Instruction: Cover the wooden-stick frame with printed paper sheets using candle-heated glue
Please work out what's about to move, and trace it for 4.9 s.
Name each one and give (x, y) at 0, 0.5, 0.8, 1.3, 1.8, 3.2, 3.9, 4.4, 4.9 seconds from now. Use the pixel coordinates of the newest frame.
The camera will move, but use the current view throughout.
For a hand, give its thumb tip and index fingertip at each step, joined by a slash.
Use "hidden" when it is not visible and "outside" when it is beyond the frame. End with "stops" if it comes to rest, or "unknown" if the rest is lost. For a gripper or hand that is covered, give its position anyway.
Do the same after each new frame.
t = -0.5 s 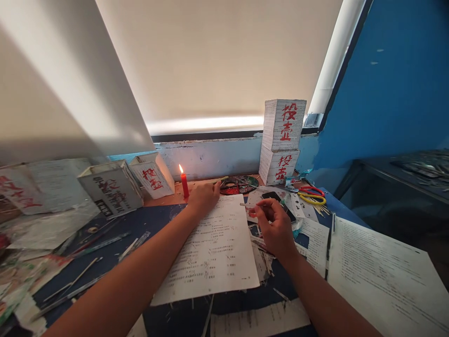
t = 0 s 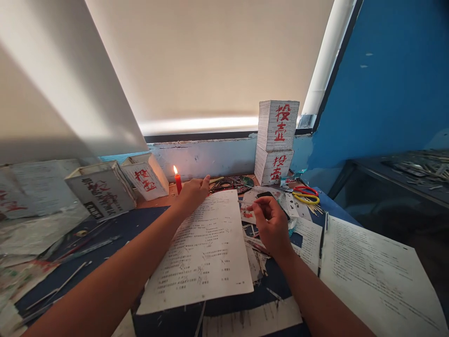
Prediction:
printed paper sheet: (207, 247) (207, 247) (208, 243) (210, 227) (209, 219) (195, 227) (192, 230) (193, 228) hidden
wooden-stick frame: hidden hidden hidden (201, 262) (191, 265) (193, 249) (190, 251) (195, 253) hidden
translucent glue stick: (249, 208) (253, 206) (253, 208) (258, 204) (271, 199) hidden (246, 213) (242, 216) (245, 219)
left hand: (213, 183)/(210, 191) (176, 301)/(155, 250) (185, 289)/(167, 250) (184, 235)/(179, 220) (163, 224)/(163, 213) (169, 217)/(177, 203) (173, 239)/(168, 240) (177, 243)/(172, 245) unknown
right hand: (255, 205)/(255, 205) (258, 204)/(260, 203) (258, 204)/(260, 203) (261, 202)/(263, 201) (275, 195)/(277, 196) (237, 221)/(240, 220) (244, 210)/(249, 211) (238, 219)/(244, 215) (245, 212)/(250, 213)

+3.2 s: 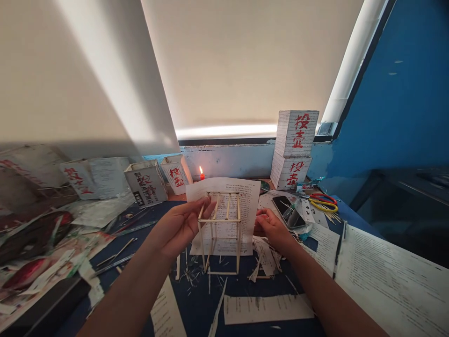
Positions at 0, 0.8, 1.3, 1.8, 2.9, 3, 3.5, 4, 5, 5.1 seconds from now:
printed paper sheet: (223, 215) (220, 218) (221, 217) hidden (232, 200) (231, 201) (240, 198) (238, 195) stops
wooden-stick frame: (221, 232) (217, 235) (222, 236) hidden (230, 215) (229, 215) (228, 210) (229, 205) stops
translucent glue stick: hidden (264, 210) (261, 212) (263, 215) (290, 173) (276, 165) (215, 165) (205, 169) stops
left hand: (204, 205)/(209, 195) (205, 223)/(200, 224) (208, 227)/(204, 228) unknown
right hand: (255, 217)/(258, 217) (262, 207)/(266, 209) (257, 213)/(262, 212) (263, 209)/(267, 211) (292, 171)/(292, 169) (281, 165)/(282, 164) (219, 164)/(221, 165) (207, 167)/(209, 168) stops

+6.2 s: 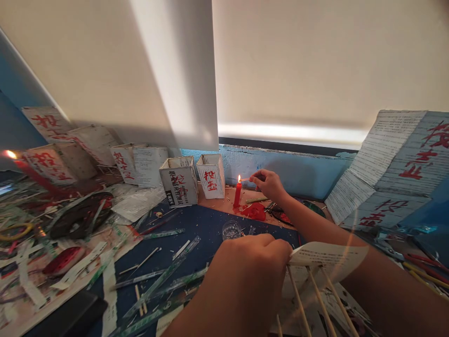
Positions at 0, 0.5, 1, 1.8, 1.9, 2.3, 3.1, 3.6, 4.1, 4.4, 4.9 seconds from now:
printed paper sheet: (319, 270) (319, 272) (317, 275) (313, 273) (313, 272) (314, 272) (314, 272) (311, 276) (303, 295) (309, 297) (311, 295)
wooden-stick frame: (316, 303) (314, 305) (313, 307) (312, 305) (311, 305) (312, 304) (312, 305) (310, 309) outside outside outside
translucent glue stick: (246, 181) (246, 180) (247, 180) (245, 180) (245, 180) (247, 180) (246, 180) (252, 179) (316, 196) (343, 204) (345, 196)
left hand: (288, 262)/(289, 273) (287, 264)/(284, 276) (278, 262)/(275, 275) (274, 263)/(273, 280) (273, 263)/(273, 279) (275, 264)/(274, 278) (271, 262)/(270, 276) (271, 264)/(270, 277) (272, 256)/(265, 275) (278, 259)/(269, 278) (279, 258)/(272, 279)
right hand: (251, 178)/(252, 181) (250, 177)/(252, 180) (251, 177)/(253, 180) (249, 178)/(251, 181) (249, 178)/(252, 181) (250, 177)/(253, 181) (248, 178)/(251, 181) (257, 177)/(259, 179) (327, 197)/(327, 197) (365, 204)/(356, 206) (369, 198)/(364, 205)

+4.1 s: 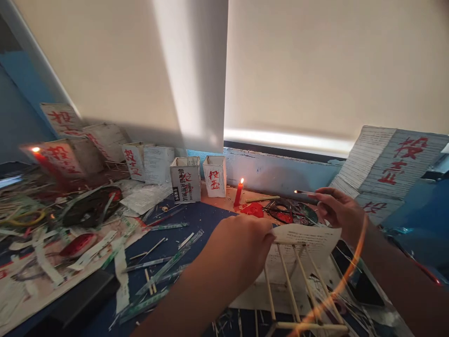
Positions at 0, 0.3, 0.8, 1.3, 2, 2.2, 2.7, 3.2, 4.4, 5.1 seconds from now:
printed paper sheet: (293, 260) (298, 262) (299, 261) (290, 271) (280, 277) (279, 276) (281, 276) (282, 276) (285, 274) (284, 279)
wooden-stick frame: (296, 295) (301, 296) (302, 294) (308, 308) (299, 312) (299, 312) (300, 310) (301, 310) (304, 311) (305, 314)
translucent glue stick: (307, 194) (328, 199) (330, 192) (319, 238) (295, 242) (295, 243) (295, 242) (295, 241) (356, 266) hidden
left hand: (271, 234)/(265, 249) (275, 236)/(267, 251) (276, 236)/(270, 252) (277, 241)/(271, 258) (276, 239)/(262, 261) (279, 242)/(265, 262) (280, 241)/(268, 260) (280, 237)/(267, 259) (281, 243)/(269, 261) (279, 247)/(272, 266)
right hand: (316, 194)/(317, 195) (344, 197)/(338, 200) (346, 193)/(344, 200) (344, 234)/(336, 232) (310, 245)/(309, 241) (309, 246)/(309, 242) (310, 247)/(309, 243) (309, 246)/(308, 242) (335, 262)/(322, 252) (321, 259)/(309, 248)

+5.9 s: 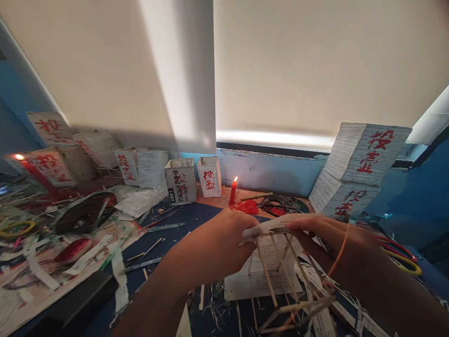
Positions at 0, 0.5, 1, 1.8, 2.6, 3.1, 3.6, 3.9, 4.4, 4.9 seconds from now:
printed paper sheet: (267, 258) (263, 264) (260, 263) (261, 262) (267, 258) (267, 259) (265, 260) (266, 259) (272, 253) (276, 251)
left hand: (259, 240)/(262, 251) (256, 235)/(261, 250) (256, 233)/(260, 248) (256, 233)/(259, 250) (262, 235)/(267, 249) (264, 235)/(268, 250) (263, 231)/(265, 247) (262, 232)/(263, 248) (264, 231)/(264, 248) (257, 234)/(267, 244)
right hand: (300, 238)/(289, 230) (287, 237)/(274, 233) (279, 236)/(265, 234) (291, 231)/(274, 230) (320, 234)/(297, 228) (307, 236)/(288, 228) (291, 237)/(271, 230) (303, 238)/(279, 229) (327, 235)/(301, 228) (359, 228)/(349, 220)

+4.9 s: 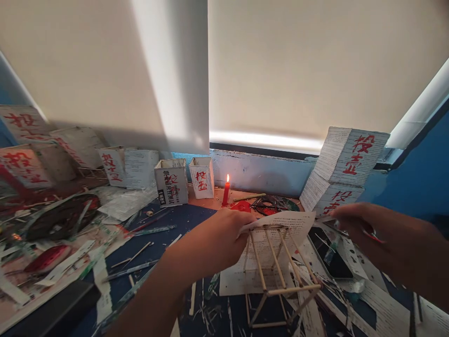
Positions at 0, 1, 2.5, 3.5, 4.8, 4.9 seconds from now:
translucent glue stick: (333, 226) (301, 198) hidden hidden hidden hidden
left hand: (248, 235)/(258, 245) (258, 238)/(263, 227) (262, 231)/(270, 221) (258, 229)/(259, 224) stops
right hand: (344, 227)/(334, 219) (310, 205)/(298, 193) (293, 231)/(283, 220) (276, 229)/(251, 214) (266, 205)/(256, 214) (263, 206)/(253, 217)

